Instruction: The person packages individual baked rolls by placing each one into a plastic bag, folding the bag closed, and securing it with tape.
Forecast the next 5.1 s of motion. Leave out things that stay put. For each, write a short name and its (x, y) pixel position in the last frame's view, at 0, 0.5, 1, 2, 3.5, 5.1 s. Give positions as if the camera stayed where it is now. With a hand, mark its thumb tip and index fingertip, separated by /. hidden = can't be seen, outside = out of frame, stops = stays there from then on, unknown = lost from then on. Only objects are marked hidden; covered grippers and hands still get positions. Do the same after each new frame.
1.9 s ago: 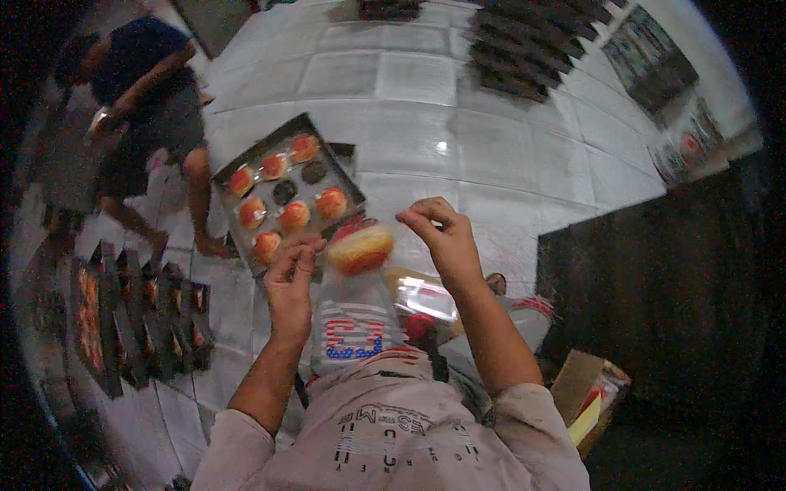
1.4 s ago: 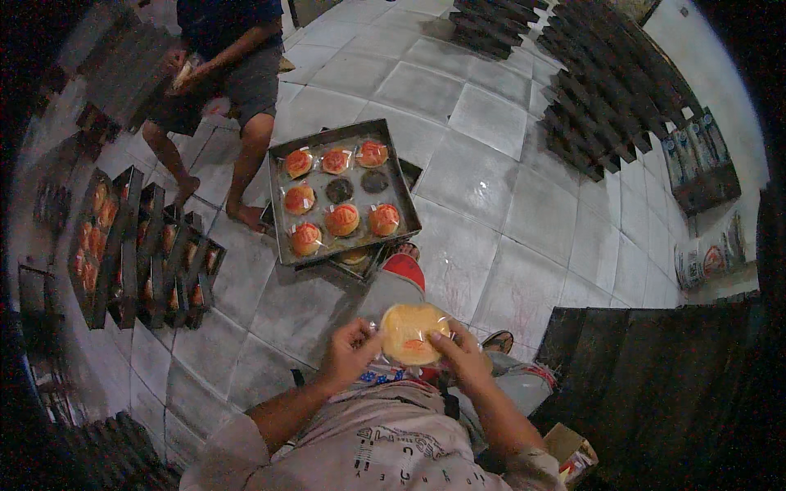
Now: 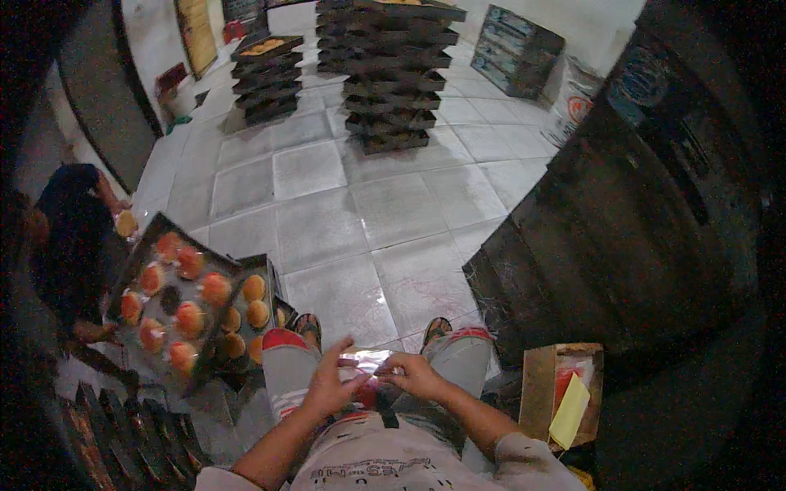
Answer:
golden bread roll: (253, 288) (253, 288) (253, 288) (248, 298) (368, 290) (354, 385)
clear printed plastic bag: (368, 371) (341, 397) (319, 376) (314, 366) (353, 366) (359, 379)
left hand: (359, 372)/(357, 353) (329, 369)/(327, 371) (292, 358)/(291, 346) (296, 360)/(292, 346) (331, 351)/(336, 341) (347, 364)/(351, 359)
right hand: (384, 379)/(384, 370) (361, 355)/(361, 354) (289, 295)/(293, 294) (246, 298)/(246, 283) (386, 282)/(378, 265) (362, 341)/(360, 336)

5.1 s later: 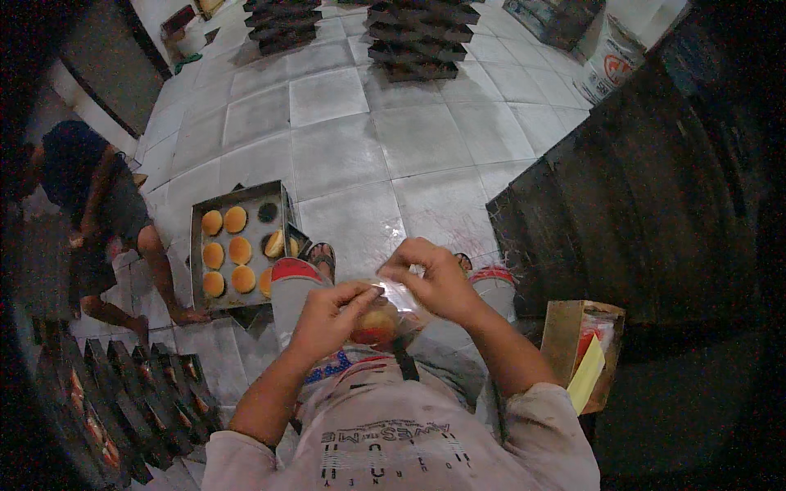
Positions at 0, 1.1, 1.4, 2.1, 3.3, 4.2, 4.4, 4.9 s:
golden bread roll: (375, 322) (376, 309) (362, 294) (337, 279) (259, 211) stops
golden bread roll: (275, 244) (275, 244) (275, 244) (275, 244) (275, 244) (277, 249) (275, 249) (347, 202)
clear printed plastic bag: (379, 314) (375, 305) (361, 290) (334, 281) (258, 211) stops
clear printed plastic bag: hidden hidden hidden hidden (382, 300) (305, 290) stops
left hand: (370, 298)/(375, 291) (310, 266)/(328, 268) (272, 273)/(286, 272) (256, 317)/(266, 318) (376, 310)/(373, 301) (303, 303)/(297, 294) (302, 299)/(296, 290) (299, 279)/(298, 272)
right hand: (389, 270)/(387, 264) (479, 246)/(480, 241) (341, 243)/(341, 241) (298, 285)/(300, 247) (404, 317)/(400, 288) (285, 266)/(285, 262) (283, 264)/(284, 259) (358, 194)/(360, 180)

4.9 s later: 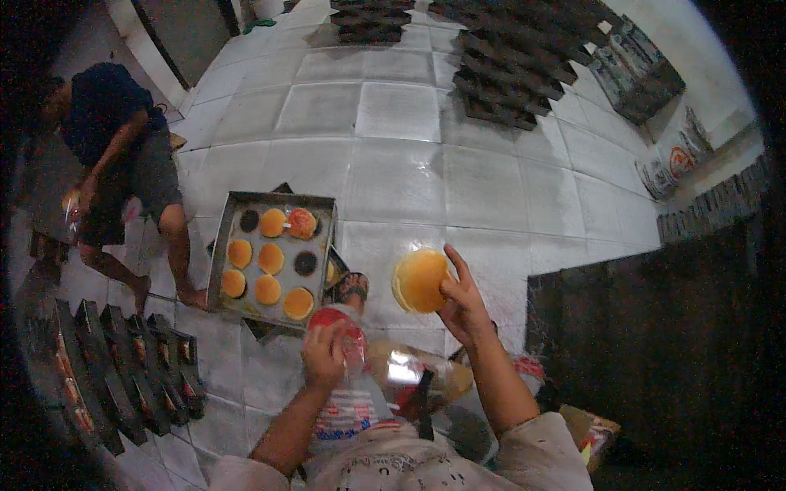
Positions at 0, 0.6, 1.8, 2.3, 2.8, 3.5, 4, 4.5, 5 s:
golden bread roll: (421, 281) (488, 331) (401, 364) (401, 390) (409, 399) (402, 392) (400, 364) (331, 309) (373, 366)
clear printed plastic bag: (348, 347) (410, 350) (403, 329) (406, 365) (408, 380) (406, 377) (397, 350) (332, 306) (371, 366)
left hand: (341, 335)/(340, 326) (422, 385)/(431, 364) (397, 386)/(412, 373) (417, 399)/(422, 390) (434, 419)/(433, 409) (425, 415)/(423, 409) (379, 382)/(391, 381) (294, 379)/(297, 375) (319, 402)/(323, 402)
right hand: (440, 284)/(439, 256) (527, 367)/(535, 317) (480, 384)/(483, 379) (456, 388)/(456, 375) (435, 415)/(429, 388) (444, 412)/(442, 401) (518, 351)/(520, 348) (376, 355)/(377, 350) (373, 391)/(374, 373)

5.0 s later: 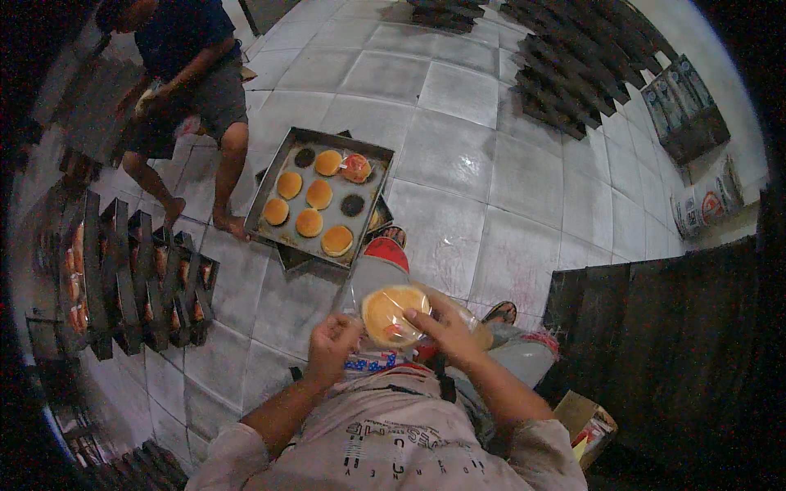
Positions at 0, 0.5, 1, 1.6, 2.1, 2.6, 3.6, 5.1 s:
golden bread roll: (395, 314) (353, 199) stops
golden bread roll: (336, 241) (336, 241) (336, 241) (336, 241) (336, 241) (336, 232) (419, 240) (466, 306)
clear printed plastic bag: (393, 315) (353, 199) stops
clear printed plastic bag: hidden (451, 329) (437, 319) (393, 273) (375, 264) (321, 242) (379, 257) (467, 297)
left hand: (351, 317)/(354, 321) (439, 322)/(435, 317) (440, 339)/(441, 331) (374, 267)/(374, 266) (360, 245)/(359, 243) (332, 236)/(326, 258) (362, 237)/(357, 239) (465, 284)/(477, 276)
right hand: (411, 310)/(411, 298) (424, 253)/(428, 215) (465, 311)/(456, 310) (467, 266)/(463, 269) (394, 251)/(398, 252) (314, 228)/(314, 229) (430, 232)/(435, 223) (526, 294)/(526, 293)

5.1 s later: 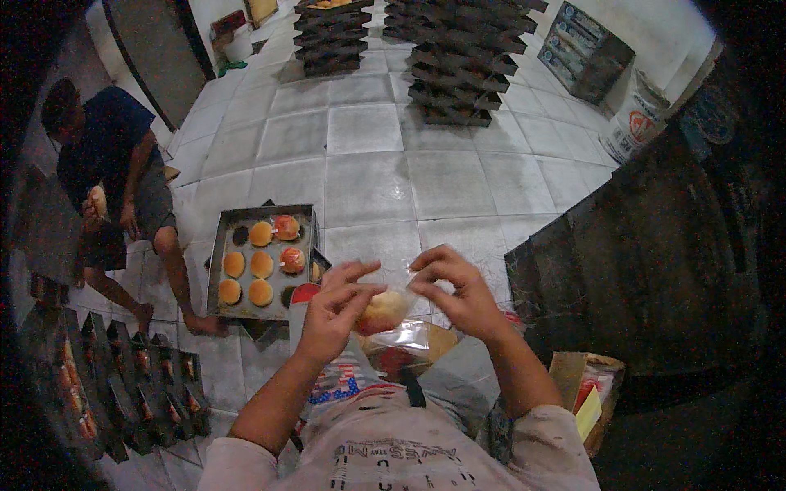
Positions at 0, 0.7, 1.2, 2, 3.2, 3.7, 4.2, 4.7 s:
golden bread roll: (382, 311) (388, 349) (391, 352) (310, 298) (285, 299) stops
clear printed plastic bag: (386, 304) (394, 349) (399, 352) (311, 297) (285, 299) stops
clear printed plastic bag: hidden hidden hidden hidden (392, 339) (401, 350) (401, 349) (360, 324)
left hand: (365, 291)/(376, 281) (388, 322)/(392, 321) (399, 329)/(400, 321) (254, 313)/(261, 311) (369, 325)/(365, 324) (380, 349)/(382, 339) (390, 360)/(391, 349) (346, 318)/(347, 314)
right hand: (425, 280)/(426, 279) (404, 309)/(403, 306) (398, 320)/(402, 314) (322, 270)/(326, 270) (482, 263)/(485, 261) (440, 303)/(442, 303) (393, 313)/(393, 320) (373, 301)/(374, 298)

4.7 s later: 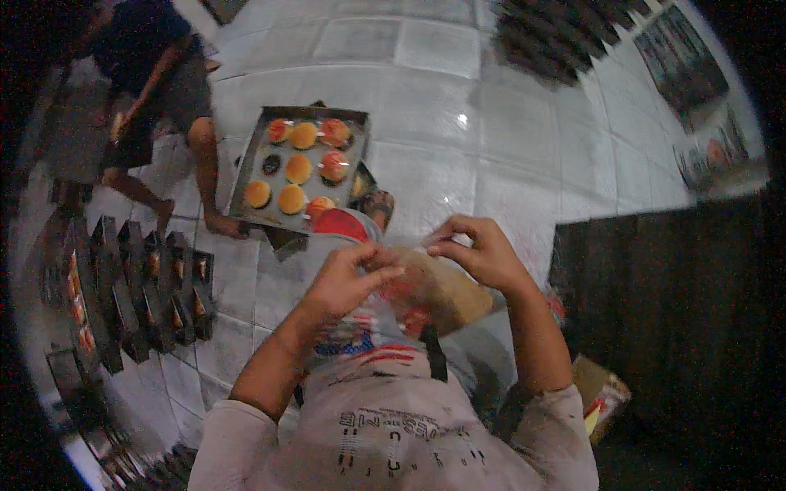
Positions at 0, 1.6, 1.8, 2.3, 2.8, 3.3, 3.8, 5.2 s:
golden bread roll: (298, 169) (326, 178) (363, 172) (521, 209) (465, 278) (460, 283) (446, 290) (448, 311)
clear printed plastic bag: (407, 277) (362, 257) (377, 261) (398, 243) (436, 318) (457, 310) (449, 289) (454, 310)
left hand: (391, 264)/(392, 258) (352, 253)/(353, 235) (360, 253)/(363, 240) (374, 228)/(385, 224) (412, 261)/(435, 253) (416, 252)/(433, 230) (408, 258)/(428, 252) (422, 261)/(432, 259)
right hand: (427, 252)/(428, 246) (330, 181)/(339, 156) (365, 176)/(376, 155) (552, 210)/(539, 183) (495, 291)/(499, 262) (508, 283)/(510, 274) (506, 252)/(502, 254) (550, 285)/(551, 282)

